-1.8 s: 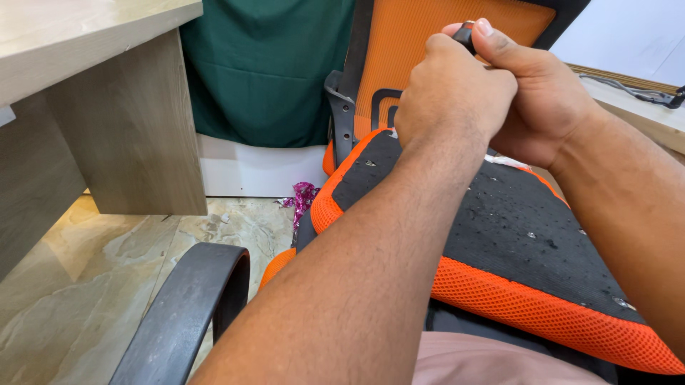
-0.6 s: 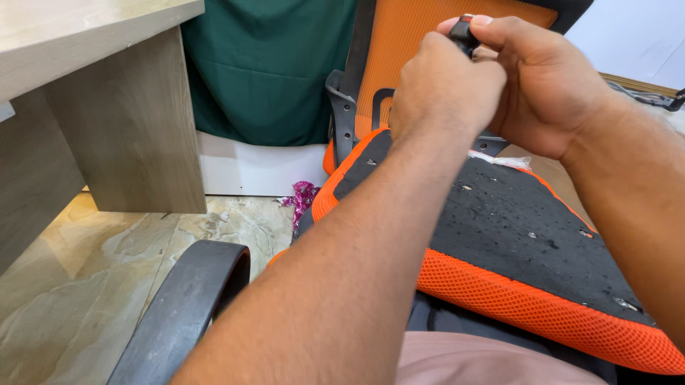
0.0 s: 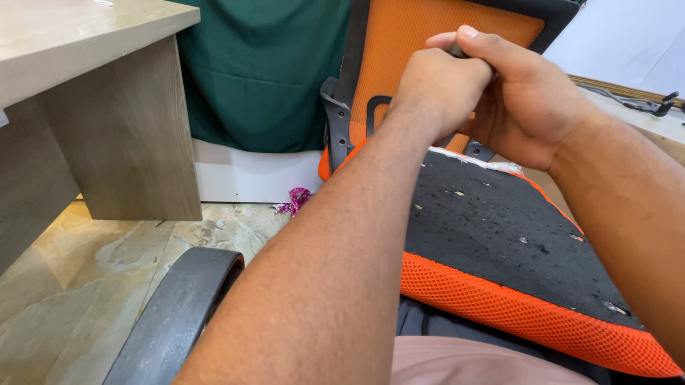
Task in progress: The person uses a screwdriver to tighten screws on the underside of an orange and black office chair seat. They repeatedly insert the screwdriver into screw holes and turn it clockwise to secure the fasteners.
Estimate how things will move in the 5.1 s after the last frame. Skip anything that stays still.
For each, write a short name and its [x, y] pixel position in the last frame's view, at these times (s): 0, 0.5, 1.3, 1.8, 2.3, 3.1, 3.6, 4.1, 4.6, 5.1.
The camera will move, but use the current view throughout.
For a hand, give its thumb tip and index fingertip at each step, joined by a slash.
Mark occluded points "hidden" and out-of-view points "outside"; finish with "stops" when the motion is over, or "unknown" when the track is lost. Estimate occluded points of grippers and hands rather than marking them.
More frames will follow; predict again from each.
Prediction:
black and red screwdriver: [456, 51] [407, 135] [416, 35] [419, 48] [402, 140] [434, 42] [428, 46] [402, 136] [440, 47] [428, 48]
orange and black chair seat cushion: [487, 242] [487, 242] [462, 259] [464, 260] [455, 259] [466, 260] [468, 261] [457, 259] [469, 260] [465, 259]
left hand: [492, 61]/[483, 79] [469, 49]/[432, 79] [440, 54]/[391, 54] [436, 60]/[424, 77] [442, 61]/[427, 78] [452, 57]/[438, 81] [447, 66]/[432, 82] [448, 68]/[437, 75] [480, 80]/[418, 82] [444, 72]/[430, 86]
right hand: [469, 26]/[430, 46] [484, 32]/[414, 92] [389, 186]/[379, 197] [392, 188]/[378, 194] [391, 187]/[377, 192] [389, 199]/[379, 198] [386, 195]/[375, 188] [385, 189]/[377, 192] [398, 206]/[396, 195] [385, 193]/[378, 190]

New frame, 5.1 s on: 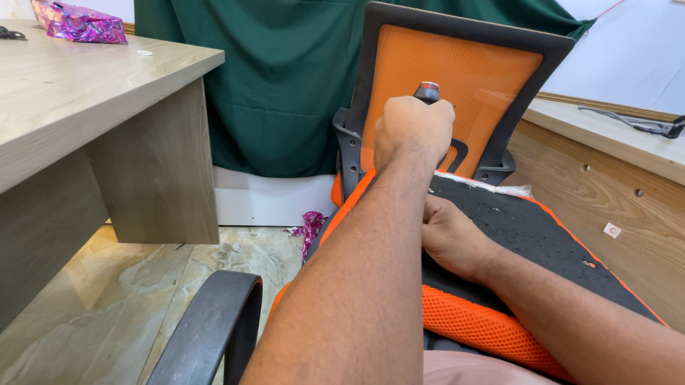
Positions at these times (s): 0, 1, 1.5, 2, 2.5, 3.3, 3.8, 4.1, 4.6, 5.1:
black and red screwdriver: [427, 93] [424, 87] [431, 93] [411, 168] [394, 156] [412, 160] [423, 155] [414, 161] [408, 163] [396, 150]
orange and black chair seat cushion: [468, 282] [466, 283] [467, 282] [459, 282] [463, 277] [463, 271] [463, 267] [459, 266] [447, 262] [455, 259]
small black screw: hidden hidden hidden [389, 254] [393, 249] [393, 242] [393, 237] [388, 240] [372, 235] hidden
left hand: [442, 114]/[431, 124] [447, 110]/[420, 114] [447, 111]/[438, 125] [461, 106]/[436, 124] [407, 159]/[408, 178] [419, 211]/[412, 229] [402, 249]/[384, 248] [396, 238]/[385, 239] [383, 231]/[369, 242] [385, 220]/[374, 228]
right hand: [393, 221]/[386, 218] [394, 227]/[386, 221] [389, 231]/[383, 224] [386, 234]/[388, 235] [400, 228]/[388, 227] [399, 87]/[414, 126] [420, 74]/[419, 113] [426, 57]/[441, 101] [413, 74]/[425, 107] [408, 64]/[405, 82]

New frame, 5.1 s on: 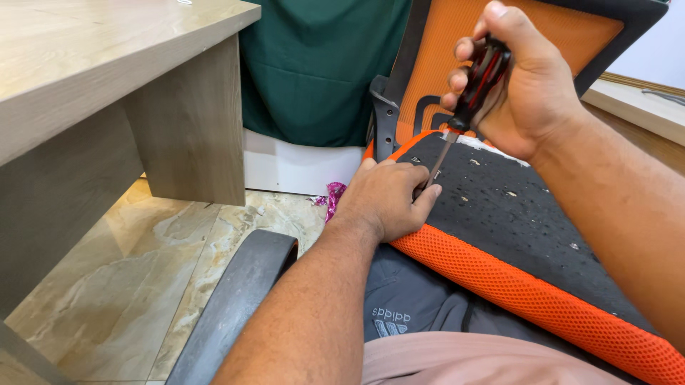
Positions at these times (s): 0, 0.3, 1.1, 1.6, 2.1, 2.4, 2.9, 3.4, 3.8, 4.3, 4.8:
black and red screwdriver: [463, 113] [473, 116] [474, 121] [470, 124] [477, 122] [473, 123] [477, 125] [485, 113] [470, 123] [485, 127] [484, 114]
left hand: [436, 190]/[421, 198] [447, 189]/[430, 192] [454, 183]/[437, 192] [447, 189]/[430, 200] [450, 190]/[439, 205] [448, 190]/[436, 210] [444, 200]/[435, 210] [447, 202]/[440, 198] [445, 204]/[439, 206] [444, 204]/[439, 204] [447, 199]/[435, 194]
right hand: [497, 11]/[486, 35] [486, 16]/[499, 27] [508, 2]/[513, 63] [488, 27]/[494, 60] outside/[512, 52] [487, 21]/[505, 58] [492, 35]/[505, 60] [511, 16]/[521, 51] [480, 25]/[494, 59] [508, 37]/[513, 58] [524, 4]/[519, 44]

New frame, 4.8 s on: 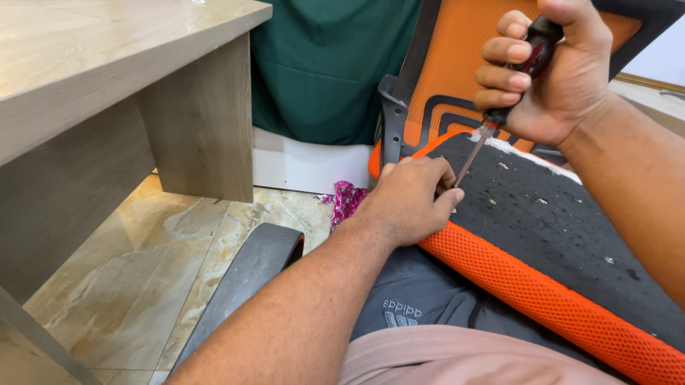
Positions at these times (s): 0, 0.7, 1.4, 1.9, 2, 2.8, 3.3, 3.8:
black and red screwdriver: [499, 112] [498, 126] [493, 117] [508, 120] [510, 124] [497, 124] [503, 120] [494, 122]
left hand: [460, 197]/[448, 192] [454, 205]/[443, 206] [458, 203]/[447, 201] [453, 207]/[447, 202] stops
right hand: [543, 2]/[537, 42] [538, 25]/[528, 67] outside/[533, 69] [566, 11]/[533, 67] [569, 23]/[534, 71] [531, 46]/[505, 100] [527, 40]/[513, 77] [514, 64]/[505, 87]

